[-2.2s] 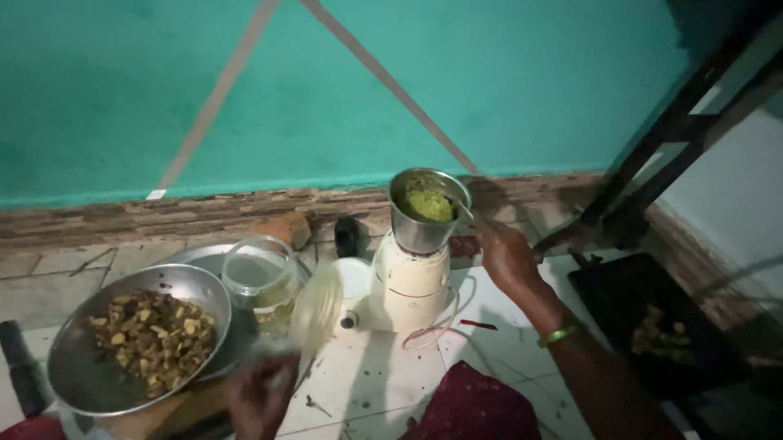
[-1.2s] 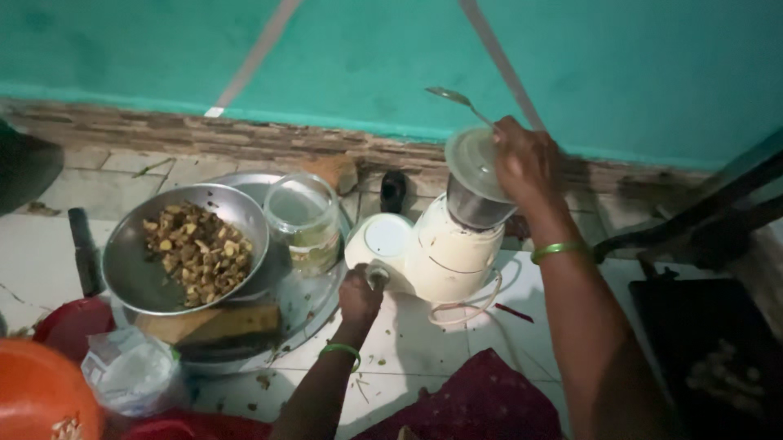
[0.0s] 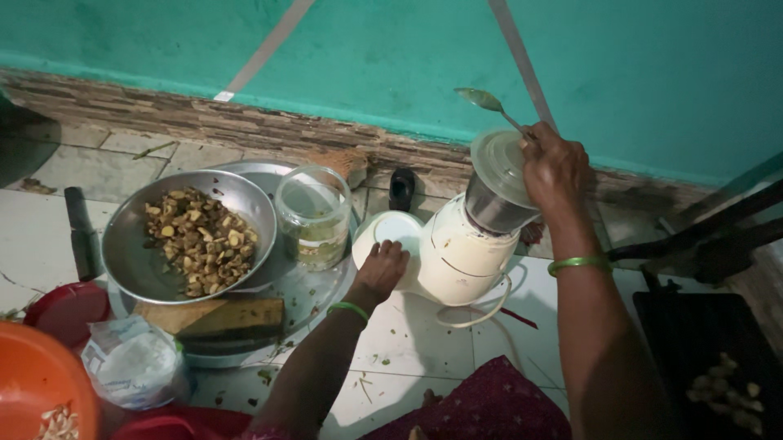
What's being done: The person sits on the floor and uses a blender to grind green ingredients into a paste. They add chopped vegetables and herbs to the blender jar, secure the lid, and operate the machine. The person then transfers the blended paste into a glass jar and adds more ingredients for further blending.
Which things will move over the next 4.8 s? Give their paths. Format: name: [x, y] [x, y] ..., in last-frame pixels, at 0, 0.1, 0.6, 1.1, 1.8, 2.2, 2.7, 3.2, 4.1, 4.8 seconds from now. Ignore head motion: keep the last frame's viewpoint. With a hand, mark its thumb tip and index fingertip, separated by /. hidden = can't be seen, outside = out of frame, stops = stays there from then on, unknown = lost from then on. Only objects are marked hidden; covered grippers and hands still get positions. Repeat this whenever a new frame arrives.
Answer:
translucent plastic blender lid: [511, 167] [512, 167] [508, 171] [507, 172] [508, 170] [508, 170] [507, 169] [507, 171] hidden [494, 167]
steel spoon: [504, 115] [504, 113] [498, 117] [498, 118] [500, 119] [501, 119] [500, 118] [500, 119] [404, 138] [321, 293]
right hand: [523, 140]/[527, 133] [523, 140]/[527, 132] [520, 145]/[526, 136] [523, 146]/[525, 137] [521, 145]/[526, 134] [524, 144]/[528, 134] [523, 145]/[527, 137] [521, 148]/[527, 137] [456, 176]/[447, 169] [461, 174]/[458, 163]

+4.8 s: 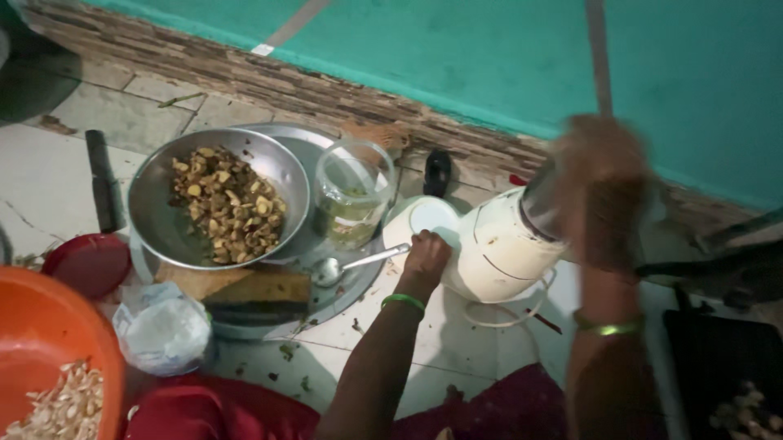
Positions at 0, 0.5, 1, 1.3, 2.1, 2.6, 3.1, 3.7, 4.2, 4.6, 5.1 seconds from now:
right hand: [536, 168]/[533, 156] [592, 148]/[596, 142] [595, 144]/[607, 134] [590, 143]/[608, 131] [594, 146]/[610, 132] stops

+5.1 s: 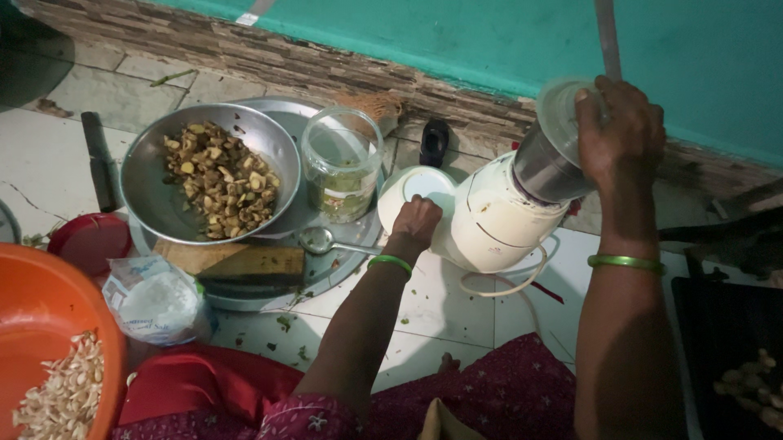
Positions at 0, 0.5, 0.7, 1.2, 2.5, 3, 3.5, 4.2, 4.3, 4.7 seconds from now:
left hand: [423, 228]/[428, 219] [422, 229]/[429, 219] [423, 230]/[428, 219] [422, 229]/[428, 219] [422, 228]/[428, 218] [419, 228]/[427, 218] [418, 228]/[425, 218] [414, 236]/[409, 216] [411, 238]/[399, 220] [421, 232]/[406, 229]
right hand: [585, 99]/[601, 85] [586, 98]/[601, 86] [585, 98]/[602, 85] [587, 95]/[603, 82] [588, 97]/[603, 84] [592, 110]/[595, 94] [590, 105]/[593, 92] [588, 103]/[592, 94] [592, 101]/[594, 86] [576, 98]/[583, 93]

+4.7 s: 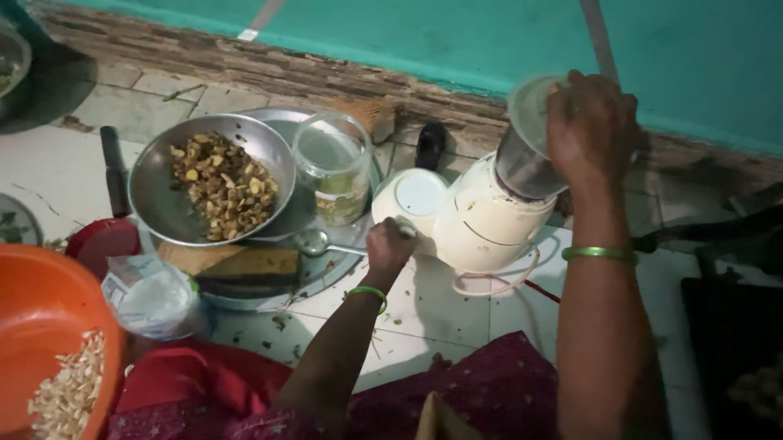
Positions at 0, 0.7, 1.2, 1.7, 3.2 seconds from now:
translucent plastic blender lid: [542, 116] [558, 111] [554, 114] [555, 111] [428, 292]
left hand: [416, 235]/[401, 232] [381, 337]/[373, 324] [348, 345]/[347, 329] [358, 337]/[358, 324] [359, 313]/[364, 301]
right hand: [554, 99]/[562, 93] [523, 130]/[591, 73] [521, 149]/[580, 74] [522, 151]/[578, 73] [468, 284]/[424, 264]

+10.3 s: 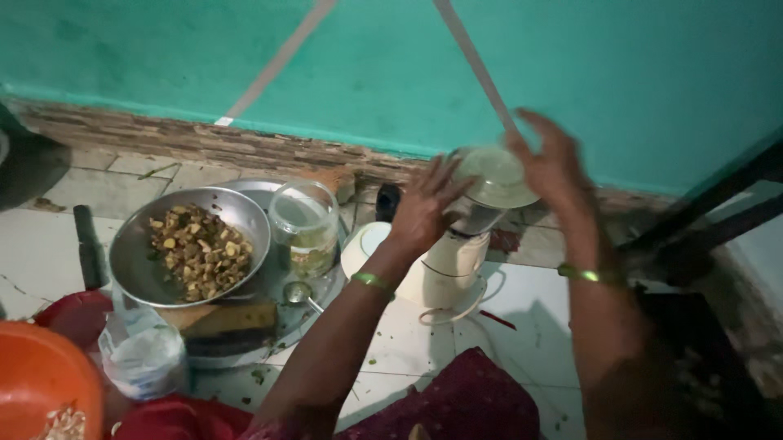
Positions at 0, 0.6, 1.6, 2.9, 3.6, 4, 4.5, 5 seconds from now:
translucent plastic blender lid: [493, 178] [461, 168] [456, 168] [459, 166] [461, 166] [463, 170] stops
left hand: [454, 212]/[466, 176] [374, 278]/[368, 271] [376, 273]/[379, 274] [375, 272]/[379, 272] [374, 271]/[377, 256] [376, 266]/[379, 264] stops
right hand: [512, 139]/[523, 114] [434, 164]/[456, 135] [439, 168]/[456, 143] [442, 168]/[458, 143] [446, 166]/[461, 141] [448, 169]/[459, 143] [446, 169]/[460, 147] [454, 171]/[466, 149]

